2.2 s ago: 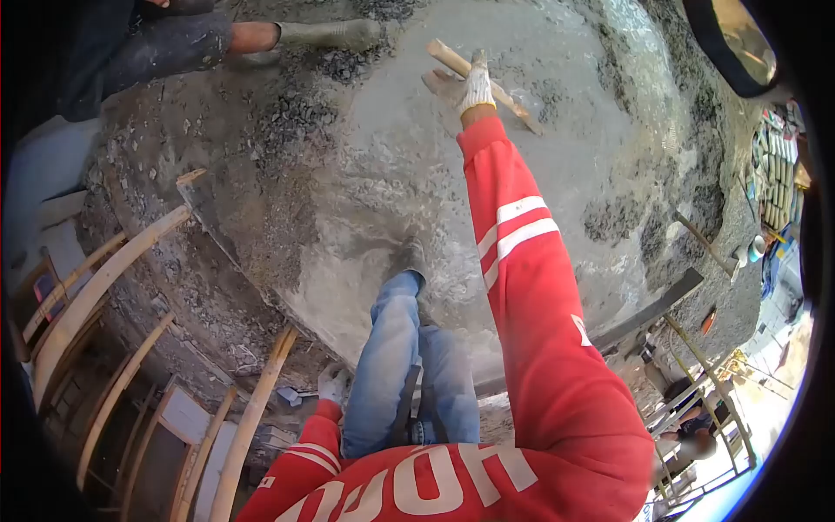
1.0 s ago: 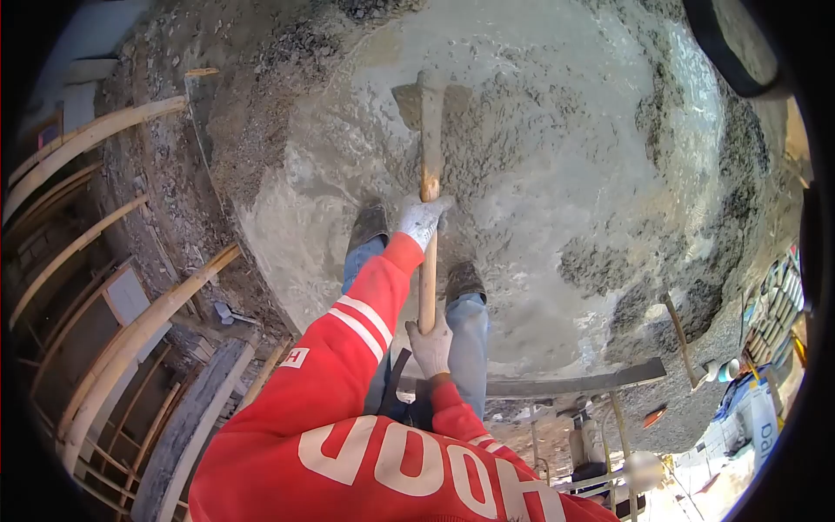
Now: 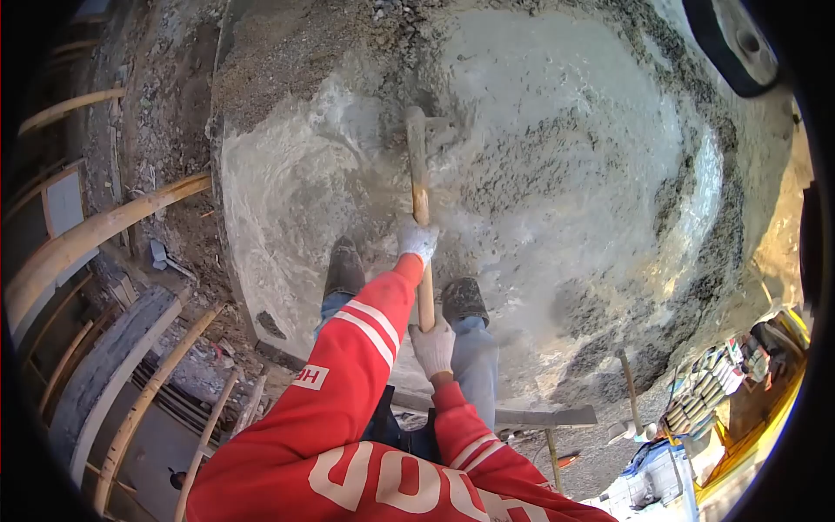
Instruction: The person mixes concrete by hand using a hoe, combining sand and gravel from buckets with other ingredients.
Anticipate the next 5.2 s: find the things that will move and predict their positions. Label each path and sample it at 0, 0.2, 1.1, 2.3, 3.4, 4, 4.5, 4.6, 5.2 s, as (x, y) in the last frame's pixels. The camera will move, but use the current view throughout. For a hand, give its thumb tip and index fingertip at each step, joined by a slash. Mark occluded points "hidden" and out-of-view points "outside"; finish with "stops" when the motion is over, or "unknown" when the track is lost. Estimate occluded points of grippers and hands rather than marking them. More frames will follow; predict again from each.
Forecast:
wooden-handled hoe: (420, 206) (384, 224) (396, 204) (408, 222) (394, 51) (425, 158) (447, 47) (469, 26) (464, 216)
left hand: (433, 224)/(424, 224) (403, 248)/(391, 244) (412, 216)/(405, 220) (420, 254)/(407, 247) (434, 52)/(412, 45) (442, 181)/(437, 179) (493, 61)/(458, 48) (489, 36)/(464, 23) (471, 230)/(464, 228)
right hand: (414, 324)/(427, 321) (393, 352)/(408, 343) (404, 340)/(421, 333) (387, 359)/(402, 354) (399, 211)/(419, 204) (413, 285)/(431, 284) (436, 176)/(452, 169) (456, 141)/(468, 136) (415, 351)/(425, 352)

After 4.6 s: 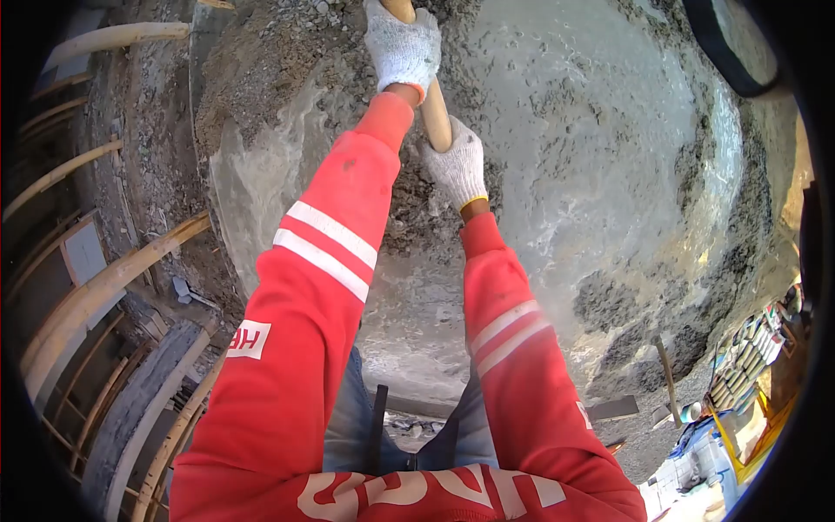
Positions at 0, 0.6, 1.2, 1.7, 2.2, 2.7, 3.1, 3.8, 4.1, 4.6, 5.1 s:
wooden-handled hoe: (402, 13) (457, 223) (269, 120) (429, 230) (312, 88) (415, 204) (387, 218) (290, 184) (390, 237) (227, 76) (372, 181)
left hand: (427, 18)/(396, 11) (467, 237)/(460, 236) (297, 123)/(291, 127) (453, 236)/(450, 243) (295, 37)/(287, 44) (445, 214)/(441, 221) (388, 240)/(375, 243) (322, 186)/(317, 191) (421, 235)/(420, 246) (239, 64)/(228, 72) (403, 180)/(401, 189)
right hand: (420, 146)/(435, 137) (421, 372)/(432, 371) (315, 228)/(332, 214) (495, 383)/(507, 371) (335, 160)/(350, 147) (464, 362)/(482, 350) (445, 360)/(461, 346) (337, 286)/(358, 277) (495, 387)/(508, 375) (295, 182)/(308, 171) (445, 343)/(459, 338)

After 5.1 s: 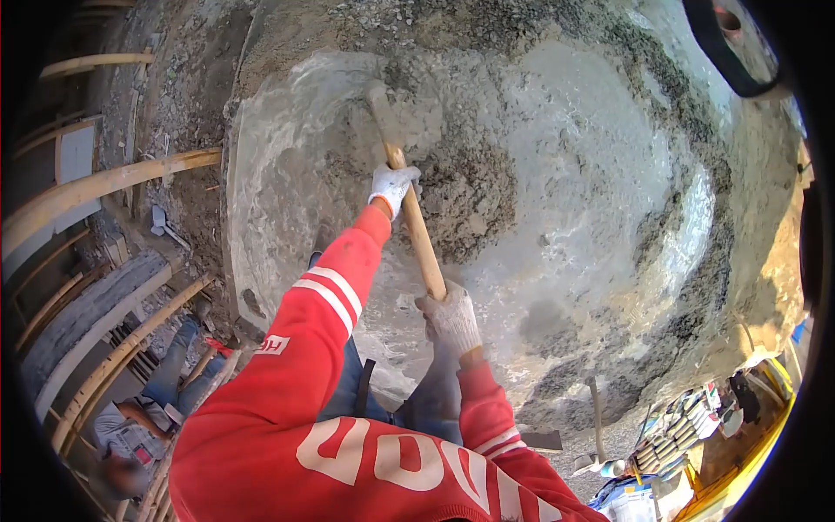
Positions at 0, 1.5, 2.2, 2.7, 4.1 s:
wooden-handled hoe: (397, 159) (362, 210) (256, 74) (285, 172) (332, 194)
left hand: (417, 168)/(412, 174) (385, 212)/(383, 217) (259, 81)/(244, 82) (304, 183)/(300, 186) (357, 197)/(346, 199)
right hand: (420, 300)/(429, 302) (407, 321)/(414, 325) (296, 208)/(304, 197) (300, 262)/(314, 262) (354, 288)/(362, 292)

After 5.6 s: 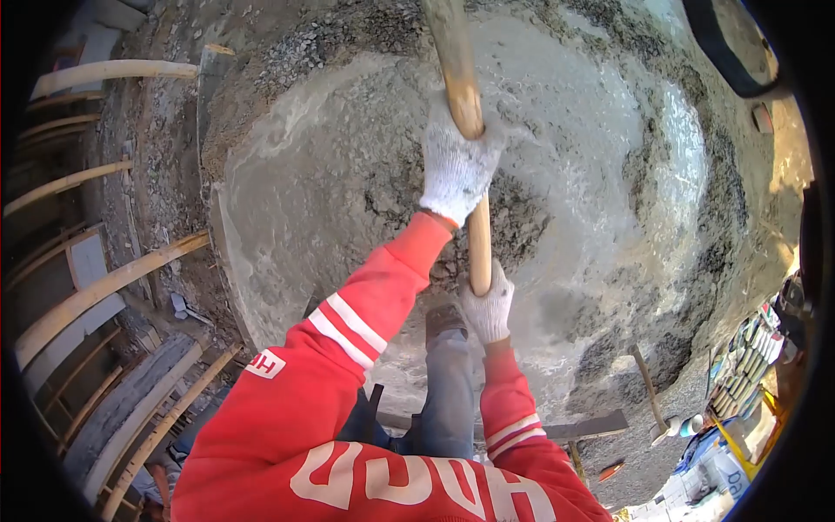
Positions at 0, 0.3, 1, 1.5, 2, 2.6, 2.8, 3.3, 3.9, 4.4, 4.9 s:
wooden-handled hoe: (466, 115) (426, 68) (442, 253) (464, 259) (438, 43) (422, 75) (403, 164) (524, 254) (372, 276) (512, 115) (396, 297)
left hand: (497, 123)/(468, 108) (439, 86)/(418, 81) (466, 267)/(463, 275) (478, 280)/(470, 286) (451, 57)/(441, 66) (420, 97)/(411, 89) (407, 182)/(402, 185) (517, 288)/(516, 273) (361, 306)/(361, 297) (498, 138)/(499, 110) (407, 296)/(401, 293)
right hand: (464, 277)/(479, 267) (420, 152)/(430, 150) (466, 392)/(478, 383) (451, 401)/(465, 396) (331, 215)/(362, 216) (354, 149)/(366, 156) (328, 266)/(338, 271) (371, 314)/(384, 320) (263, 343)/(276, 348) (454, 153)/(460, 161) (337, 389)/(347, 385)

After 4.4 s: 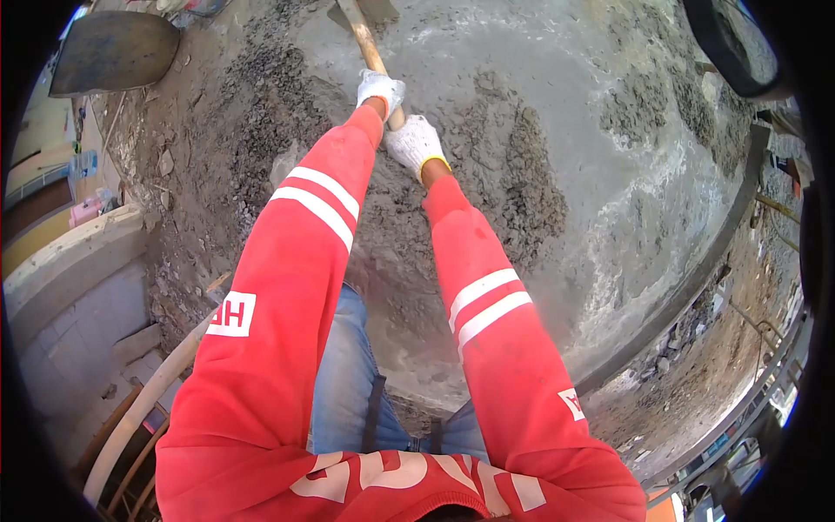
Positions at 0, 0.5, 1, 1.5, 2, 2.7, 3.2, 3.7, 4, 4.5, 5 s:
wooden-handled hoe: (374, 63) (501, 272) (522, 241) (610, 111) (546, 255) (313, 173) (497, 297) (488, 210) (557, 57) (619, 180) (508, 282)
left hand: (396, 85)/(370, 74) (510, 260)/(504, 263) (527, 241)/(522, 248) (617, 86)/(605, 78) (544, 276)/(531, 268) (337, 180)/(319, 182) (518, 292)/(509, 294) (493, 212)/(484, 216) (571, 74)/(544, 55) (614, 196)/(599, 180) (528, 291)/(523, 296)
right hand: (384, 136)/(400, 132) (542, 390)/(548, 378) (515, 372)/(521, 369) (596, 177)/(601, 177) (491, 372)/(495, 373) (354, 247)/(365, 236) (572, 399)/(578, 385) (493, 344)/(500, 340) (545, 192)/(558, 187) (589, 286)/(594, 288) (525, 411)/(536, 404)

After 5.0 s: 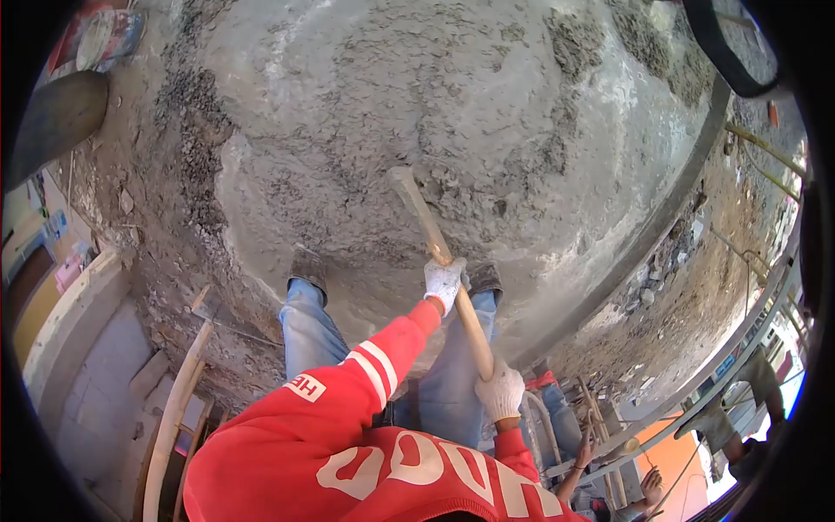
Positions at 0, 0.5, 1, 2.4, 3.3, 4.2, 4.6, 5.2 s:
wooden-handled hoe: (441, 254) (208, 110) (317, 173) (316, 206) (397, 87) (329, 248) (241, 205) (447, 312)
left hand: (464, 260)/(460, 265) (229, 101)/(221, 110) (347, 168)/(341, 172) (320, 182)/(322, 184) (402, 71)/(395, 75) (351, 253)/(345, 251) (262, 197)/(265, 201) (452, 298)/(453, 301)
right hand: (479, 376)/(489, 368) (269, 206)/(282, 194) (386, 290)/(399, 283) (417, 300)/(424, 285) (417, 234)/(427, 228) (388, 373)/(401, 359) (292, 272)/(302, 258) (531, 400)/(537, 389)

